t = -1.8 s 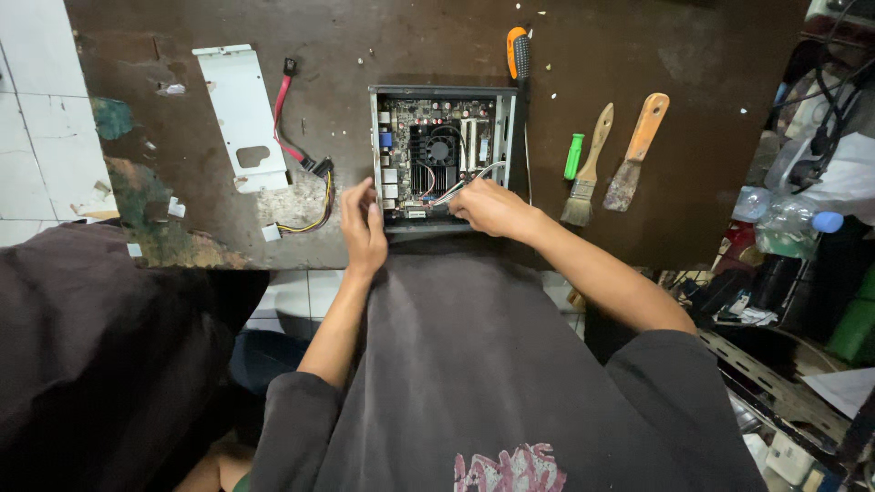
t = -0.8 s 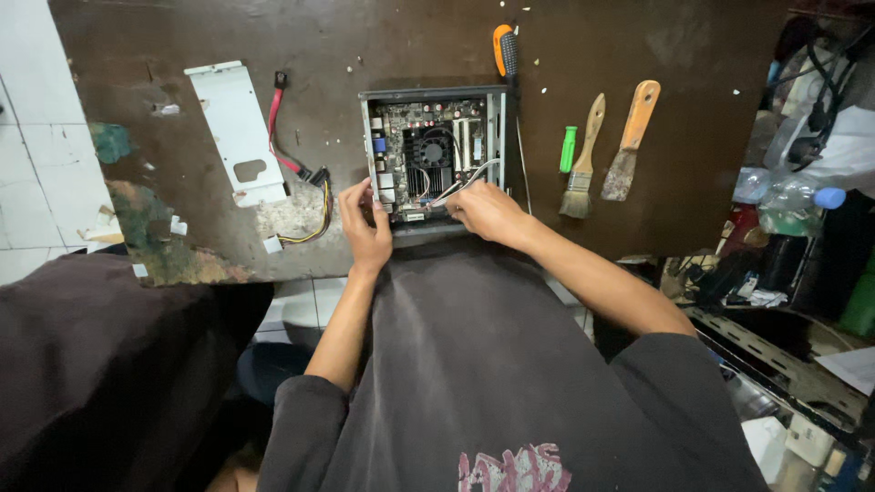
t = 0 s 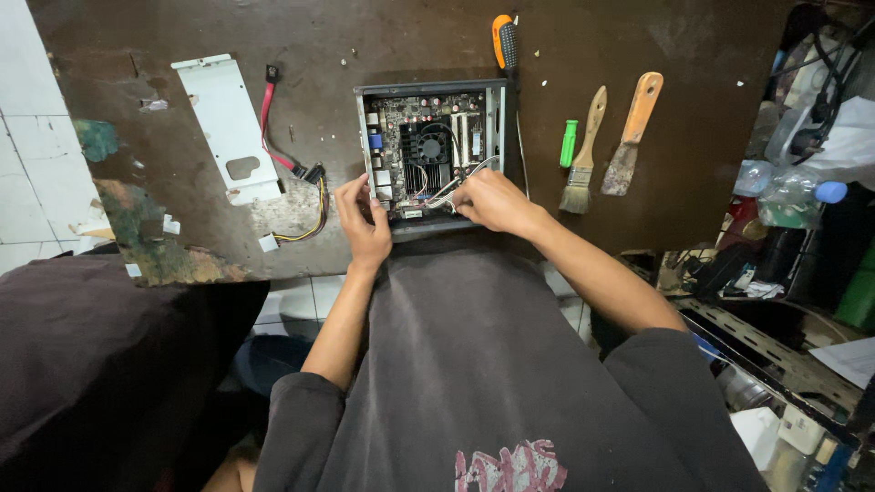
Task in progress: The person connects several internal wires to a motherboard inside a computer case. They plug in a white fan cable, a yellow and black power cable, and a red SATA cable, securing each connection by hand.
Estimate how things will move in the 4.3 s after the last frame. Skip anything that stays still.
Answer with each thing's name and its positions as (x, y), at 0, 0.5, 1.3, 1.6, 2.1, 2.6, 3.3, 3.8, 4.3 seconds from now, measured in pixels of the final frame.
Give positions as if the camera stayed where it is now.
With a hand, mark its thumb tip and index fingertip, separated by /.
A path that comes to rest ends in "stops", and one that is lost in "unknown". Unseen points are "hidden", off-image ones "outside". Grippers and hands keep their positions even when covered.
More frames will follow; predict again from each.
left hand: (373, 199)/(366, 175) (374, 200)/(366, 175) (433, 200)/(437, 209) (436, 208)/(435, 207) (437, 203)/(437, 209) (432, 201)/(435, 207) (431, 209)/(428, 207) stops

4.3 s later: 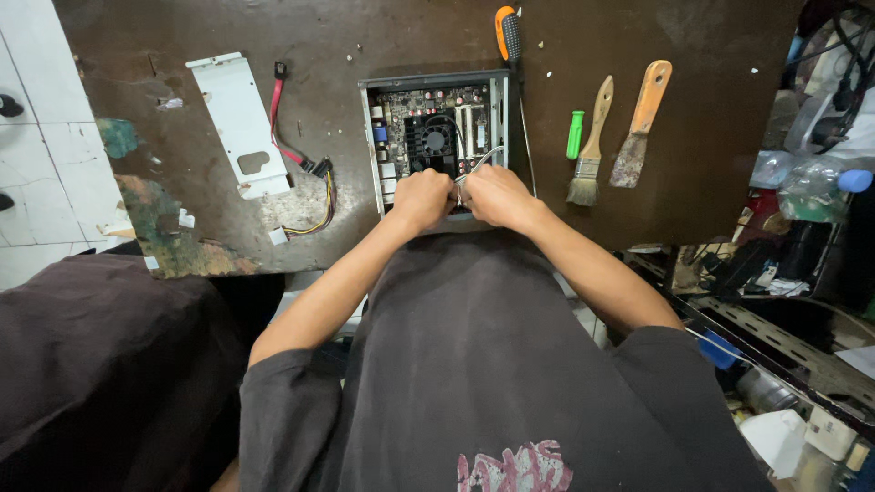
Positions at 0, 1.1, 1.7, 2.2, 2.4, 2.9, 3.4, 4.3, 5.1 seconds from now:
left hand: (443, 201)/(442, 203) (446, 210)/(455, 193) (451, 201)/(460, 198) (460, 194)/(457, 193) (459, 191)/(452, 196) (458, 201)/(453, 196) (448, 208)/(443, 206) (428, 204)/(434, 193) (419, 201)/(427, 174)
right hand: (473, 203)/(474, 207) (502, 206)/(495, 202) (501, 203)/(494, 198) (499, 203)/(494, 197) (501, 203)/(495, 197) (498, 205)/(493, 198) (474, 199)/(478, 190) (473, 204)/(472, 209) (475, 207)/(472, 206)

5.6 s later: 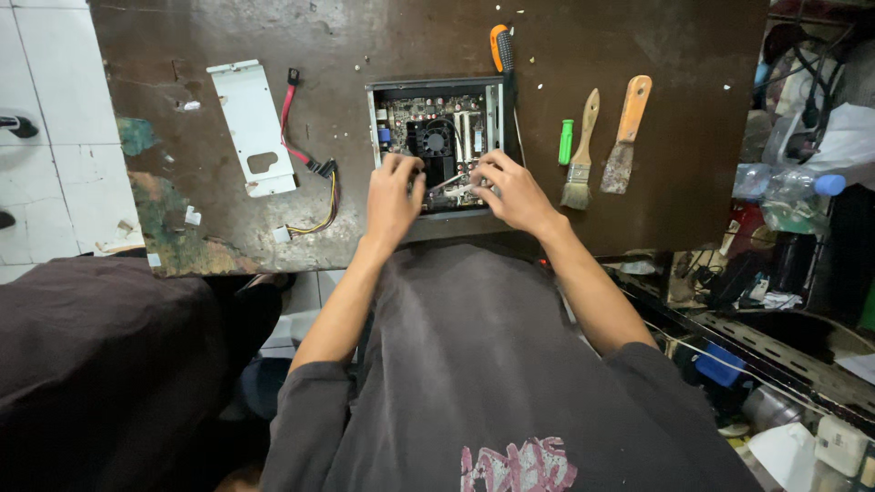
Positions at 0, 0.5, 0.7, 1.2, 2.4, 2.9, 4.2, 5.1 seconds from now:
white and grey wire bundle: (457, 180) (450, 192) (433, 186) (437, 193) (483, 161) stops
left hand: (420, 178)/(422, 167) (425, 185)/(427, 179) (428, 181)/(421, 180) (407, 204)/(415, 177) (391, 195)/(394, 167) stops
right hand: (476, 191)/(476, 183) (464, 194)/(462, 182) (440, 189)/(432, 179) (442, 197)/(439, 192) stops

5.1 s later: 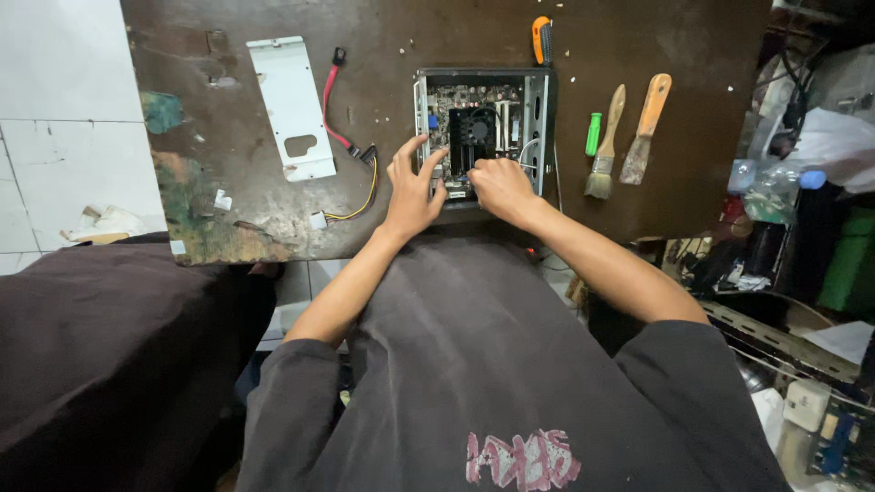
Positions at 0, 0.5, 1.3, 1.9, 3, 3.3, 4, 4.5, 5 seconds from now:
red SATA cable: (324, 105) (324, 105) (324, 105) (324, 105) (324, 105) (324, 105) (333, 105) (342, 106) (523, 224)
white and grey wire bundle: (525, 150) (532, 151) (522, 177) (526, 175) (521, 179) (515, 178) (543, 175) stops
left hand: (438, 183)/(446, 149) (438, 181)/(437, 144) (473, 175)/(471, 184) (466, 192)/(481, 178) (477, 199)/(478, 194) (468, 195)/(471, 188) (345, 83)/(328, 46) (361, 59)/(353, 51) (523, 210)/(516, 213)
right hand: (479, 180)/(480, 184) (481, 182)/(483, 182) (548, 165)/(555, 148) (534, 169)/(538, 155) (528, 184)/(535, 166) (522, 186)/(529, 168) (523, 184)/(530, 168) (534, 185)/(550, 162) (537, 237)/(528, 196)

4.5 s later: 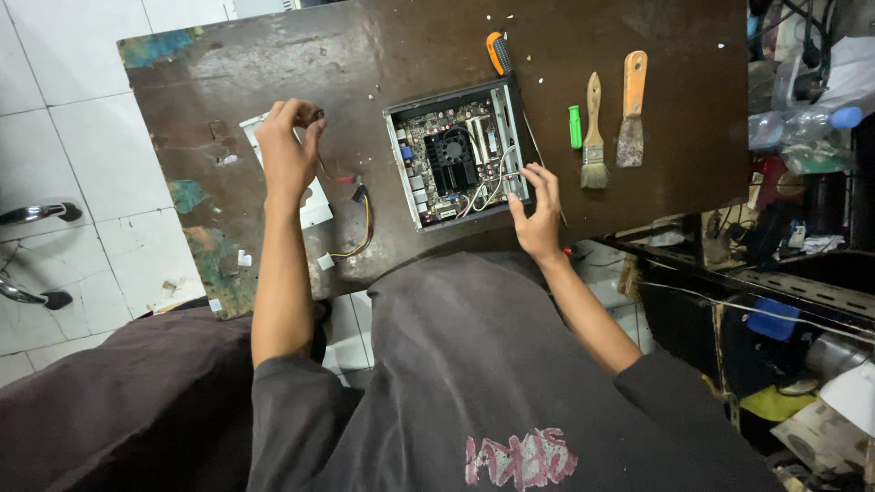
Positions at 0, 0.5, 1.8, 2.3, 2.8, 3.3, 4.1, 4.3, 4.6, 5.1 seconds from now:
red SATA cable: (321, 164) (474, 237) (497, 273) (534, 210) (566, 194) (563, 195) (580, 196) (579, 193) (551, 188) (493, 198)
left hand: (326, 122)/(316, 118) (453, 227)/(448, 231) (491, 238)/(477, 236) (486, 216)/(490, 206) (477, 208)/(471, 204) (471, 209)/(468, 205) (470, 209)/(469, 202) (469, 208)/(469, 201) (467, 207)/(469, 203) (466, 201)/(466, 201)
right hand: (511, 195)/(520, 170) (483, 248)/(471, 212) (484, 255)/(493, 233) (512, 205)/(506, 199) (513, 205)/(505, 196) (506, 209)/(506, 191) (532, 214)/(528, 204) (532, 209)/(526, 199) (507, 198)/(506, 179) (497, 195)/(492, 193)

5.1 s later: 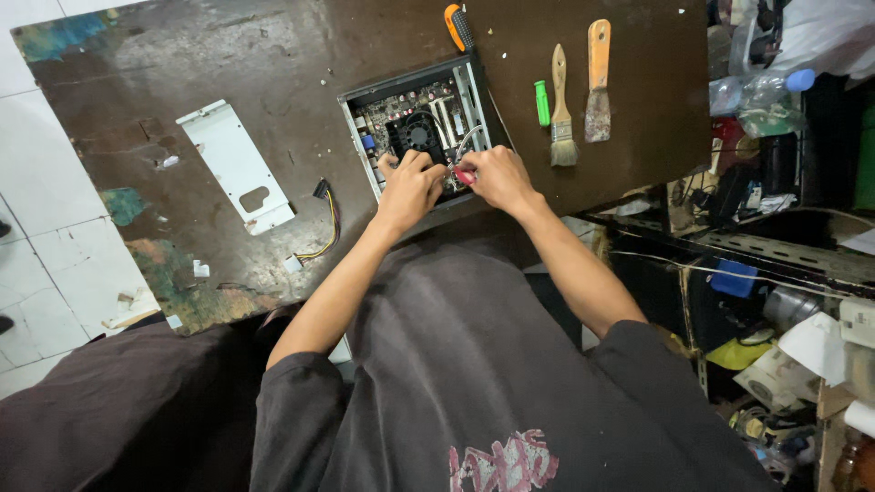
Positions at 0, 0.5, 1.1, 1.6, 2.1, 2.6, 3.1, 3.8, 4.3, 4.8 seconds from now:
red SATA cable: (465, 178) (470, 186) (497, 237) (451, 227) (467, 262) (473, 257) (474, 260) (512, 210) (542, 194) (549, 181)
left hand: (438, 182)/(437, 183) (444, 184)/(443, 182) (495, 218)/(505, 201) (429, 181)/(432, 169) (460, 220)/(461, 215) (472, 223)/(473, 208) (470, 223)/(472, 219) (449, 212)/(453, 189) (441, 199)/(444, 185) (440, 197)/(446, 184)
right hand: (469, 174)/(464, 172) (466, 175)/(464, 172) (471, 243)/(477, 232) (461, 261)/(441, 275) (465, 229)/(462, 222) (478, 222)/(475, 225) (478, 223)/(474, 223) (483, 185)/(478, 175) (503, 193)/(501, 187) (512, 194)/(507, 191)

